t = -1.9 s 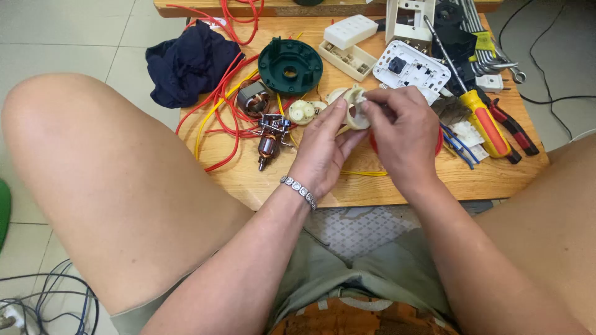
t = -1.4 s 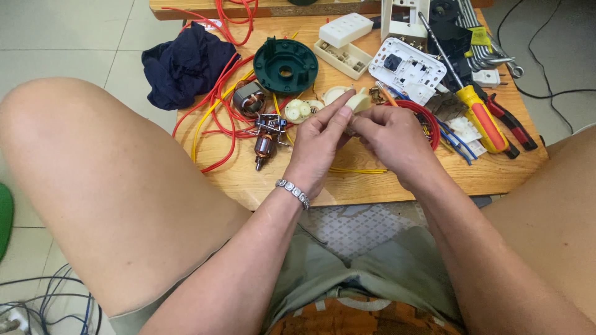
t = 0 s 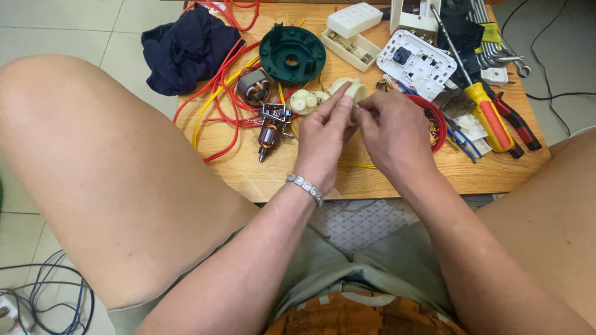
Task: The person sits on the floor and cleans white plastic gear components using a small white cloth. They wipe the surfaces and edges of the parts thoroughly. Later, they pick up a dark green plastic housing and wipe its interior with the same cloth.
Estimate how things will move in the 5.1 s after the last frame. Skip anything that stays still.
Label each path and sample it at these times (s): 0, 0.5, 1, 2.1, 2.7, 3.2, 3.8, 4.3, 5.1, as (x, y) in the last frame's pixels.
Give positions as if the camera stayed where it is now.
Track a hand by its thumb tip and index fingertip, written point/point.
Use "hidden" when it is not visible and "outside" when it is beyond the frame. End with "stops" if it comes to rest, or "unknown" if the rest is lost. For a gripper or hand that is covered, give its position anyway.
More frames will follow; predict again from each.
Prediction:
white plastic gear housing: (355, 99) (359, 100) (366, 100) (366, 100) (359, 100) (363, 98) (364, 101) (367, 99) (376, 105)
small white cloth: (356, 115) (355, 116) (371, 95) (365, 97) (372, 102) (364, 97) (373, 112) (365, 98) (397, 76)
left hand: (350, 97)/(349, 83) (352, 104)/(350, 87) (359, 102)/(361, 84) (357, 96)/(359, 84) (361, 104)/(356, 92) (357, 98)/(353, 83) (362, 109)/(357, 93) (355, 101)/(355, 88) (391, 117)/(363, 89)
right hand: (359, 113)/(360, 110) (357, 126)/(354, 120) (367, 101)/(364, 102) (366, 106)/(362, 105) (368, 105)/(373, 101) (365, 106)/(360, 105) (365, 112)/(374, 114) (368, 106)/(366, 105) (400, 80)/(399, 66)

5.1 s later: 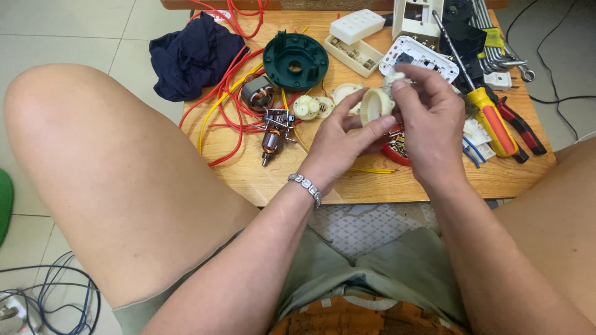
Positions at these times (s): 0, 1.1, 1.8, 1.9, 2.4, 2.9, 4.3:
white plastic gear housing: (375, 109) (368, 115) (369, 115) (363, 113) (358, 119) (348, 122) (353, 124)
small white cloth: (396, 81) (377, 95) (377, 95) (370, 99) (372, 103) (353, 113) (362, 115)
left hand: (390, 121)/(363, 93) (381, 136)/(361, 92) (390, 132)/(370, 97) (378, 127)/(361, 103) (360, 134)/(361, 118) (353, 129)/(355, 126) (358, 129)/(356, 112)
right hand: (398, 85)/(397, 71) (381, 99)/(382, 95) (379, 101)/(380, 96) (376, 105)/(374, 99) (375, 111)/(378, 103) (357, 119)/(358, 110) (365, 119)/(370, 121)

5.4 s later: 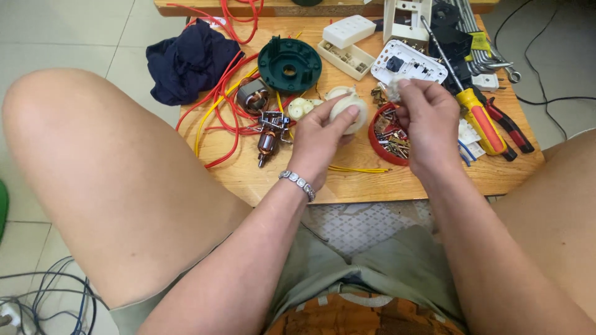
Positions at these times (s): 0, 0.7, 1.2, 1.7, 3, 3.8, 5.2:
white plastic gear housing: (349, 114) (355, 115) (349, 113) (354, 110) (363, 116) (361, 122) (353, 127)
small white cloth: (395, 89) (374, 95) (367, 94) (374, 90) (381, 85) (370, 96) (356, 103)
left hand: (358, 109)/(349, 97) (350, 107)/(351, 98) (360, 122)/(357, 110) (362, 120)/(359, 111) (358, 105)/(354, 94) (357, 107)/(354, 95) (343, 106)/(353, 101)
right hand: (405, 83)/(400, 86) (374, 101)/(378, 97) (371, 97)/(372, 97) (379, 93)/(378, 91) (382, 86)/(384, 84) (373, 104)/(372, 94) (354, 111)/(356, 100)

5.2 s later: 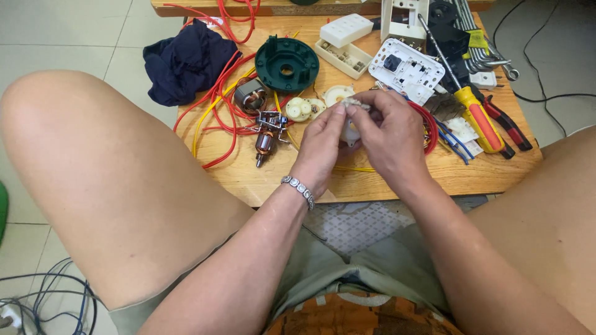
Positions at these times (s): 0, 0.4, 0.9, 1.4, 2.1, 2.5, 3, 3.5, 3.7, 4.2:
white plastic gear housing: (351, 127) (351, 126) (349, 123) (345, 121) (348, 122) (344, 122) (345, 126) (341, 124) (349, 121) (351, 113)
small white cloth: (354, 103) (355, 102) (365, 103) (360, 106) (363, 103) (362, 105) (359, 104) (355, 106) (367, 99) (372, 91)
left hand: (341, 106)/(351, 101) (342, 106)/(351, 100) (353, 119)/(345, 104) (362, 125)/(351, 113) (365, 131)/(358, 118) (353, 135)/(348, 123) (354, 137)/(353, 122) (356, 130)/(356, 118) (359, 134)/(355, 118) (361, 122)/(354, 106)
right hand: (352, 111)/(353, 100) (351, 110)/(355, 100) (363, 110)/(364, 98) (354, 112)/(361, 104) (357, 109)/(362, 104) (359, 109)/(365, 109) (358, 109)/(360, 106) (350, 111)/(354, 107) (366, 105)/(368, 105) (372, 95)/(370, 90)

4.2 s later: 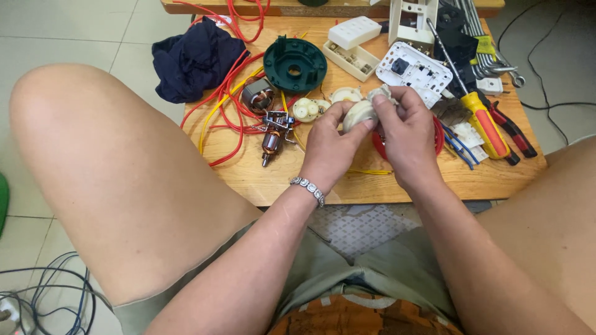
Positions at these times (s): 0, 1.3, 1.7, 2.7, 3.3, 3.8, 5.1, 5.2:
white plastic gear housing: (359, 115) (350, 131) (343, 133) (340, 125) (349, 115) (351, 116) (358, 128) (357, 128)
small white cloth: (380, 94) (367, 113) (356, 117) (348, 113) (367, 104) (362, 107) (371, 109) (360, 108)
left hand: (368, 124)/(361, 109) (354, 136)/(359, 135) (346, 135)/(352, 131) (350, 123)/(352, 122) (359, 123)/(353, 99) (359, 125)/(355, 107) (358, 122)/(359, 113) (352, 114)/(355, 107)
right hand: (380, 98)/(377, 94) (359, 116)/(370, 118) (348, 121)/(359, 121) (347, 116)/(352, 116) (366, 112)/(368, 101) (370, 114)/(362, 98) (370, 113)/(374, 95) (363, 117)/(364, 102)

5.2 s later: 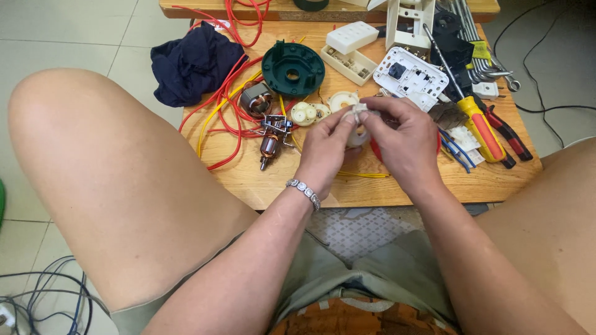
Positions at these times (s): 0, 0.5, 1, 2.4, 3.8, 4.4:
white plastic gear housing: (357, 130) (355, 127) (357, 124) (351, 117) stops
small white cloth: (359, 110) (363, 110) (367, 109) (372, 101) stops
left hand: (351, 116)/(355, 109) (353, 116)/(354, 105) (356, 118)/(358, 107) (364, 117)/(352, 93) (367, 121)/(358, 104) (367, 120)/(358, 110)
right hand: (362, 119)/(364, 104) (364, 116)/(369, 109) (367, 118)/(371, 114) (372, 106)/(374, 98) (381, 106)/(377, 97) (379, 102)/(379, 97)

